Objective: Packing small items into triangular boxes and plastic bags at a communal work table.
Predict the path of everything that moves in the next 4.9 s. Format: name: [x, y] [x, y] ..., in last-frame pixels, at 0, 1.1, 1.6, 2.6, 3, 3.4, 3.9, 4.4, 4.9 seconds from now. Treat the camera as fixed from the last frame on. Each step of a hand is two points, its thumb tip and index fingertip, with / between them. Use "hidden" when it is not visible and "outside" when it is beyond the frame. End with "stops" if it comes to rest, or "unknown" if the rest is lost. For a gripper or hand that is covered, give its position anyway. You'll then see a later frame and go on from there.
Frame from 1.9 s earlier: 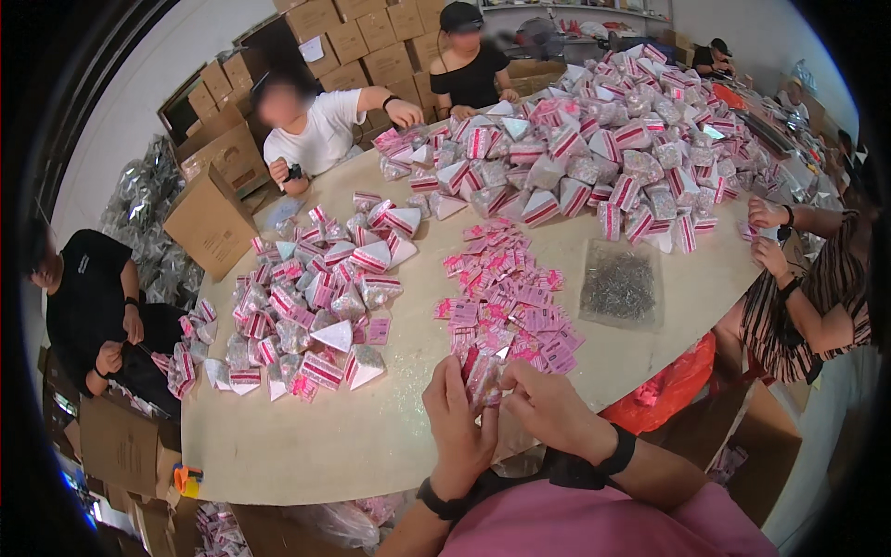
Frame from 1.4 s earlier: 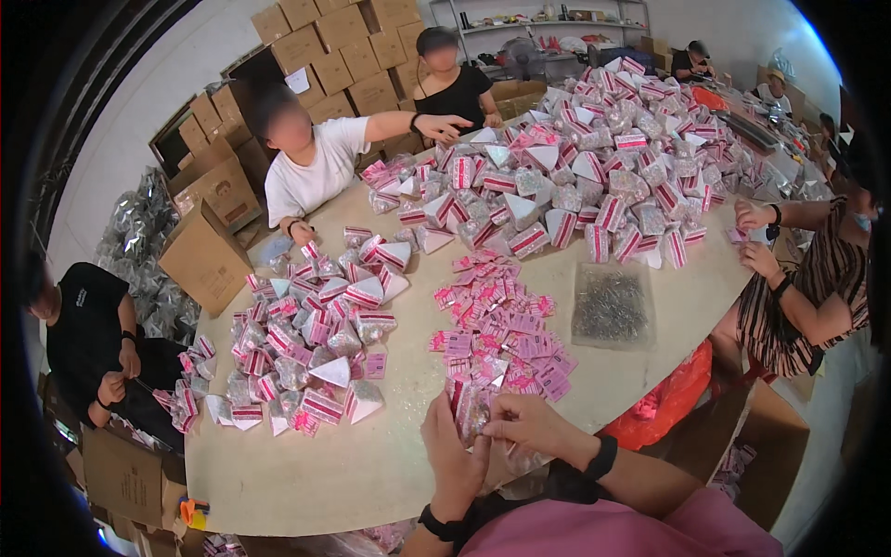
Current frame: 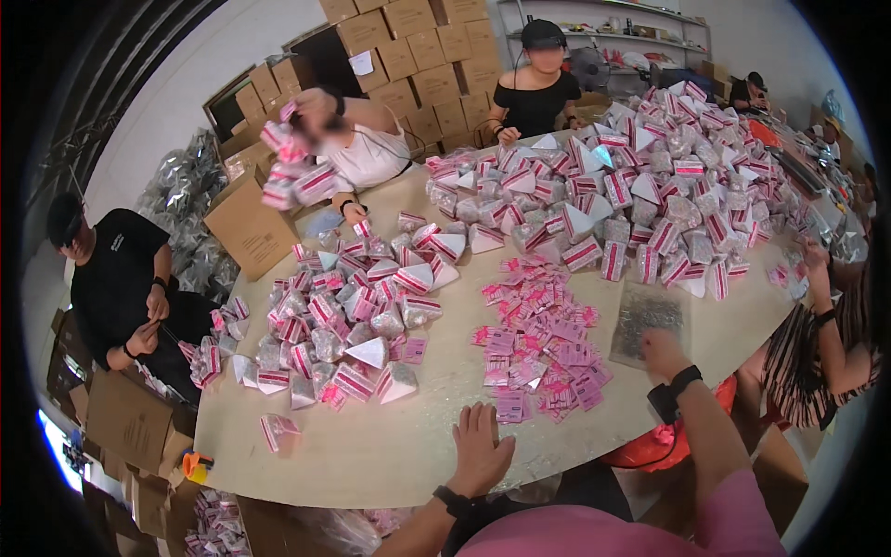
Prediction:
pink paper hang tag: hidden hidden hidden [479, 337] [465, 326] [494, 385] [523, 406] [556, 420] [547, 454]
small metal tag fastener: hidden hidden [642, 331] [588, 405] [590, 403] [585, 400] [543, 415] [539, 423] [535, 430]
left hand: [509, 441]/[488, 408] [509, 442]/[491, 411] [505, 438]/[489, 406] [480, 347]/[476, 326] [465, 334]/[463, 337] [480, 382]/[492, 386] [507, 402]/[525, 406] [526, 437]/[523, 440] [537, 432]/[532, 431]
right hand: [648, 344]/[647, 344] [671, 318]/[667, 319] [647, 335]/[645, 334] [594, 409]/[593, 407] [592, 409]/[593, 407] [585, 406]/[585, 403] [550, 413]/[550, 410] [559, 407]/[562, 403] [544, 422]/[543, 422]

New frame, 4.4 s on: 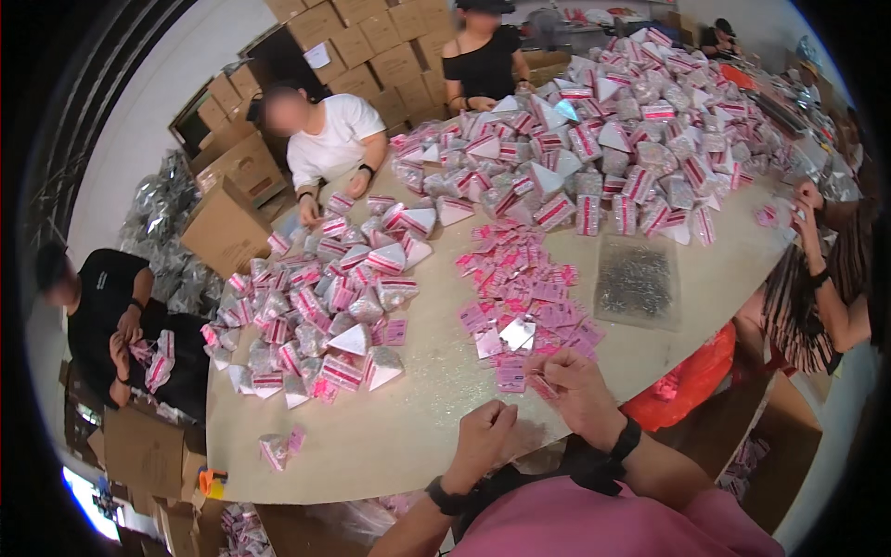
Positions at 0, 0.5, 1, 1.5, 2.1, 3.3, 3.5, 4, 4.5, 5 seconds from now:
pink paper hang tag: [543, 387] [538, 424] [546, 449] hidden hidden hidden hidden [601, 403] stops
small metal tag fastener: [526, 391] [522, 400] [519, 408] [516, 399] [519, 392] [542, 387] [544, 382] hidden hidden hidden
left hand: [516, 407]/[515, 410] [524, 401]/[518, 401] [518, 425]/[526, 397] [513, 411]/[510, 412] [512, 396]/[513, 405] [540, 389]/[535, 395] [542, 383]/[536, 390] [560, 243]/[555, 233] [556, 237]/[545, 216] [561, 233]/[546, 214]
right hand: [545, 373]/[547, 368] [531, 390]/[530, 390] [525, 416]/[526, 423] [515, 418]/[507, 396] [524, 409]/[526, 398] [549, 399]/[550, 391] [554, 398]/[557, 392] [581, 369]/[571, 374] [580, 375]/[568, 380] [579, 374]/[565, 379]

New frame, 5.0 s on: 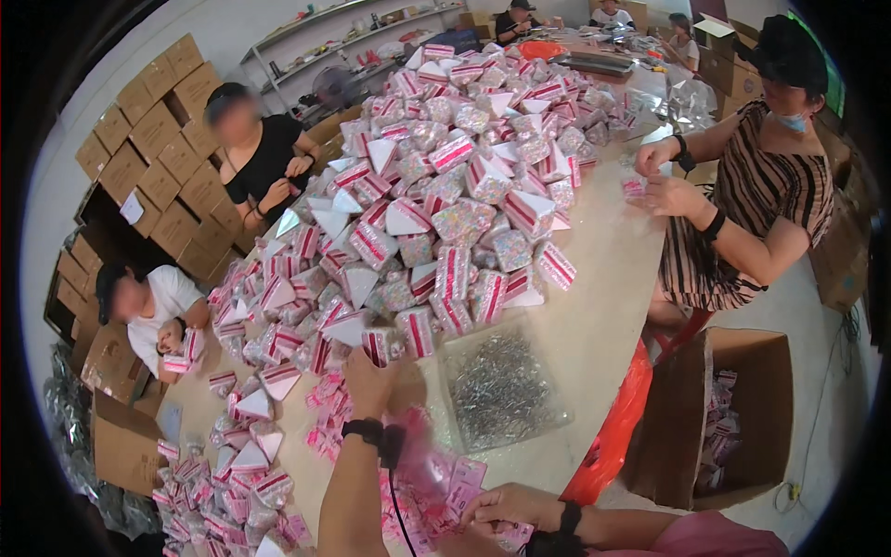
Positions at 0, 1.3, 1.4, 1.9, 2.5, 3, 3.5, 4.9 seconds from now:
glittery pink-striped cake-slice ornament: [383, 345] outside outside outside outside outside outside outside
left hand: [391, 363]/[365, 350] outside outside outside outside outside outside outside
right hand: [476, 517]/[466, 524] outside outside outside outside outside outside outside

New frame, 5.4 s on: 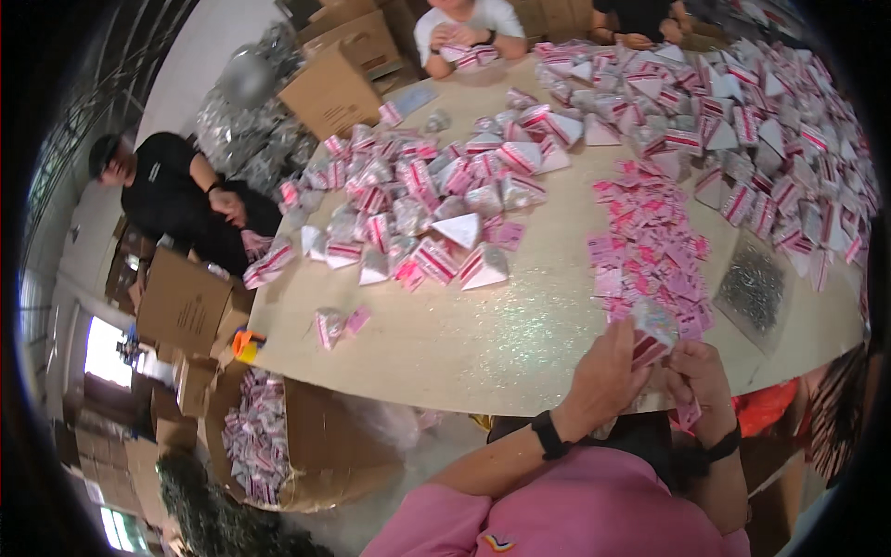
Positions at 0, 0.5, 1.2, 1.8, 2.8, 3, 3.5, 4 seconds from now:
glittery pink-striped cake-slice ornament: [650, 336] [634, 337] [627, 339] [599, 336] [608, 335] [606, 340] [609, 344] [618, 340]
left hand: [642, 363]/[629, 317] [633, 366]/[609, 317] [630, 365]/[604, 317] [618, 366]/[576, 320] [622, 366]/[585, 324] [622, 368]/[584, 325] [623, 370]/[592, 329] [628, 372]/[599, 330]
right hand: [671, 359]/[667, 362] [658, 356]/[655, 364] [649, 359]/[649, 360] [635, 350]/[636, 351] [635, 366]/[641, 361] [635, 370]/[642, 365] [639, 366]/[645, 349] [652, 363]/[641, 355]

